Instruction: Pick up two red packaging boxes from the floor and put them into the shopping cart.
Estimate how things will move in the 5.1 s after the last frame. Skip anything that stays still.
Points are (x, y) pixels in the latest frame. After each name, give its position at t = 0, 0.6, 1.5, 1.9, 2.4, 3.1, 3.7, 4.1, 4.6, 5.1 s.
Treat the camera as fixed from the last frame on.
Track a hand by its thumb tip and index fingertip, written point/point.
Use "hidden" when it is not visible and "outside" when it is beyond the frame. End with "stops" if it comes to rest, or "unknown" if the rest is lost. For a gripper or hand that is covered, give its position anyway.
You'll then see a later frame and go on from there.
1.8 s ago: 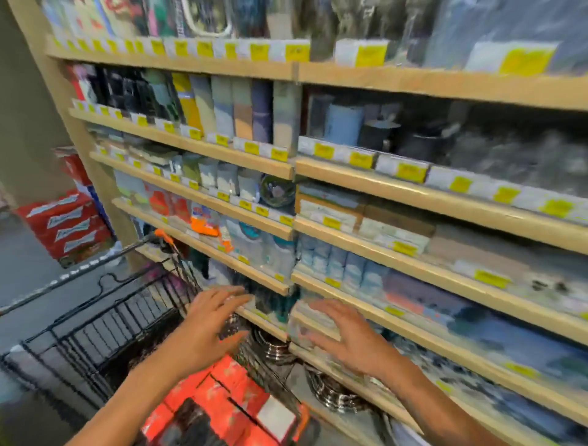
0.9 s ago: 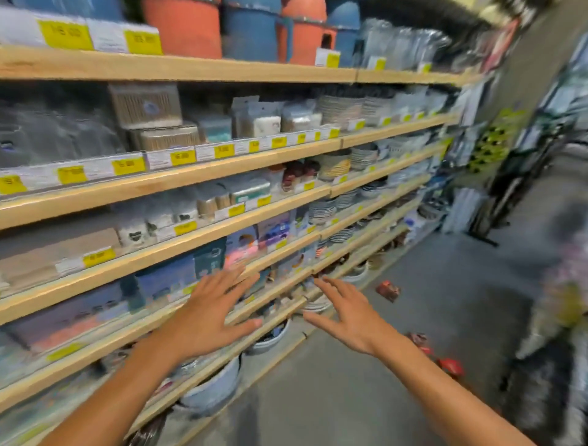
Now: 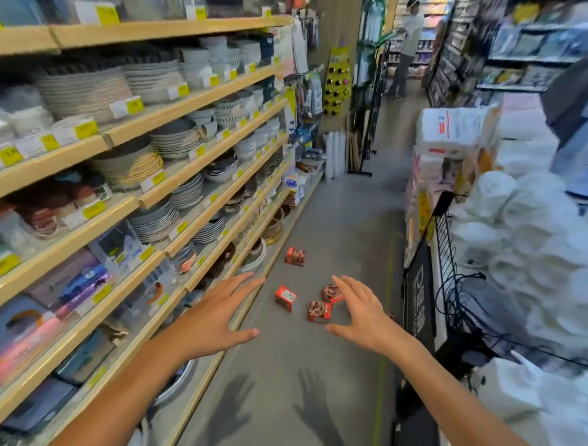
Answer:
red packaging box: (319, 312) (319, 312) (319, 312) (319, 312) (319, 312) (334, 283) (362, 277) (358, 263) (347, 204) (334, 149)
red packaging box: (333, 293) (333, 293) (333, 293) (333, 293) (333, 293) (333, 293) (331, 294) (330, 276) (313, 199) (286, 141)
left hand: (259, 330)/(263, 276) (312, 260)/(318, 234) (309, 232)/(306, 228) (309, 261)/(308, 256) (303, 293)/(302, 290) (319, 280)/(317, 279) (342, 287)/(323, 297) (336, 273)/(322, 269) (320, 200)/(306, 192) (296, 146)/(275, 130)
right hand: (324, 325)/(335, 274) (358, 262)/(371, 233) (344, 238)/(351, 227) (329, 259)/(331, 247) (315, 315)/(314, 298) (331, 285)/(340, 275) (354, 278)/(370, 267) (351, 262)/(366, 253) (339, 208)/(356, 192) (325, 151)/(346, 134)

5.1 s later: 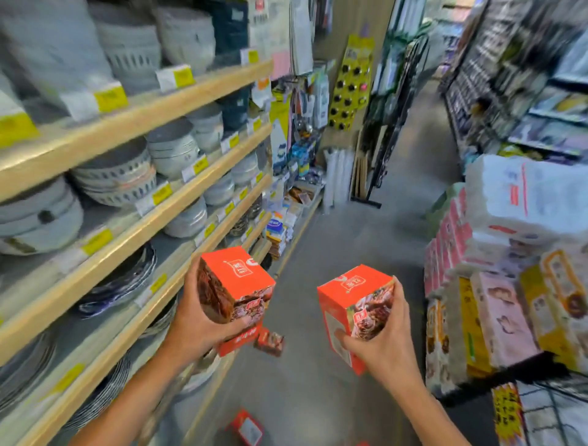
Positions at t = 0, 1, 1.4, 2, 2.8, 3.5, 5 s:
red packaging box: (356, 313) (219, 338) outside hidden hidden hidden hidden
red packaging box: (235, 296) outside hidden hidden hidden hidden hidden
left hand: (258, 324)/(212, 255) outside unknown
right hand: (335, 336)/(391, 277) (213, 394)/(235, 271) outside unknown

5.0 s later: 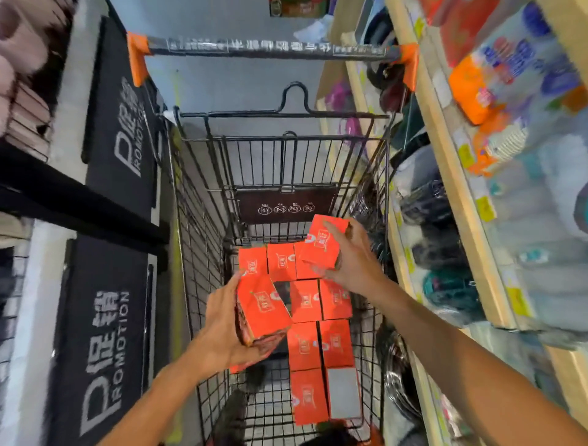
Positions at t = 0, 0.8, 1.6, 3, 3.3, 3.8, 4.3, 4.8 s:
red packaging box: (323, 243) (343, 243) (355, 240) (355, 266) (355, 266) hidden hidden hidden
red packaging box: (261, 313) (284, 292) (322, 247) (320, 271) (320, 271) hidden hidden hidden
left hand: (273, 353)/(241, 269) (290, 332)/(269, 258) (312, 280)/(306, 231) unknown
right hand: (312, 267)/(326, 219) (363, 262)/(341, 217) (338, 276)/(349, 233) unknown

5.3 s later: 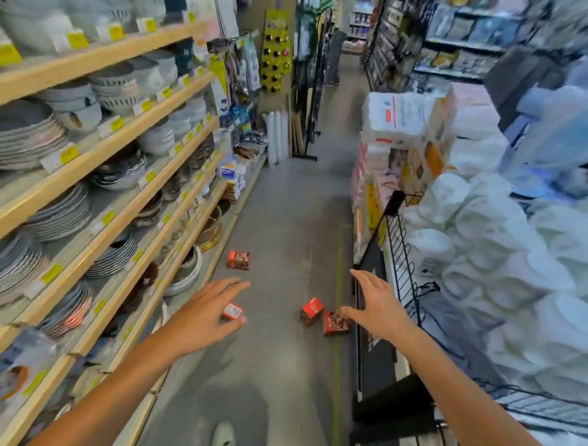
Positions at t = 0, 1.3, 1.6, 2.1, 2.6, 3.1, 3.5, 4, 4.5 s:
red packaging box: (311, 311) (311, 311) (311, 311) (311, 311) (299, 313) (269, 305) (279, 297) (291, 232) (293, 163)
red packaging box: (231, 313) (231, 313) (231, 313) (231, 313) (231, 313) (230, 313) (238, 306) (256, 224) (244, 159)
left hand: (246, 316)/(249, 280) (304, 240)/(303, 234) (285, 275)/(284, 273) (269, 306)/(268, 303) (257, 311)/(250, 306) (236, 299)/(217, 313) (246, 304)/(231, 296) (262, 228)/(248, 215) (249, 170)/(235, 142)
right hand: (341, 308)/(354, 267) (331, 256)/(341, 244) (317, 281)/(328, 268) (299, 312)/(311, 296) (293, 319)/(298, 306) (268, 311)/(269, 298) (278, 304)/(277, 290) (289, 239)/(290, 223) (286, 167)/(295, 155)

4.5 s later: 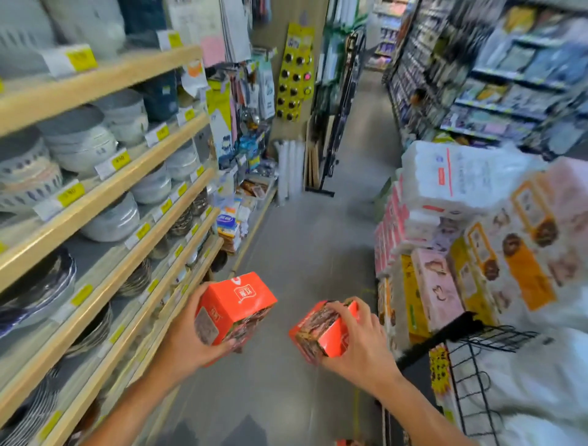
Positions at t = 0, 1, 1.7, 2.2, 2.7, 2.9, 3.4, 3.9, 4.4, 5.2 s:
red packaging box: (323, 329) (210, 318) hidden hidden hidden hidden hidden hidden hidden hidden
red packaging box: (233, 311) (89, 388) hidden hidden hidden hidden hidden hidden hidden hidden
left hand: (239, 345)/(218, 286) (128, 418)/(19, 383) unknown
right hand: (311, 355)/(328, 304) (209, 352)/(200, 285) unknown

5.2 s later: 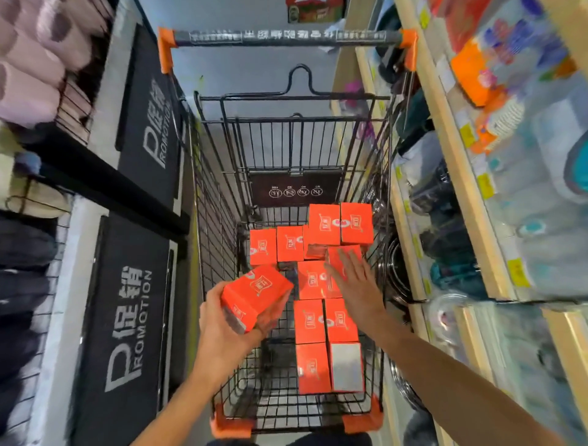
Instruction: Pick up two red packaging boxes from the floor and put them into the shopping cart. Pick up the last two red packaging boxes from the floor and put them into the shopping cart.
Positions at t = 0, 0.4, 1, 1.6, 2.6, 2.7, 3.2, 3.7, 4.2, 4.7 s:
red packaging box: (344, 265) (352, 266) (362, 263) (355, 272) (355, 272) (355, 272) hidden hidden hidden hidden
red packaging box: (256, 297) (281, 273) (328, 270) (318, 280) (318, 280) (318, 280) hidden hidden hidden hidden
left hand: (273, 328)/(236, 286) (298, 300)/(261, 262) (333, 287)/(314, 267) (301, 291)/(315, 265) unknown
right hand: (361, 300)/(330, 262) (345, 308)/(337, 260) (342, 298)/(354, 255) (359, 296)/(373, 260) unknown

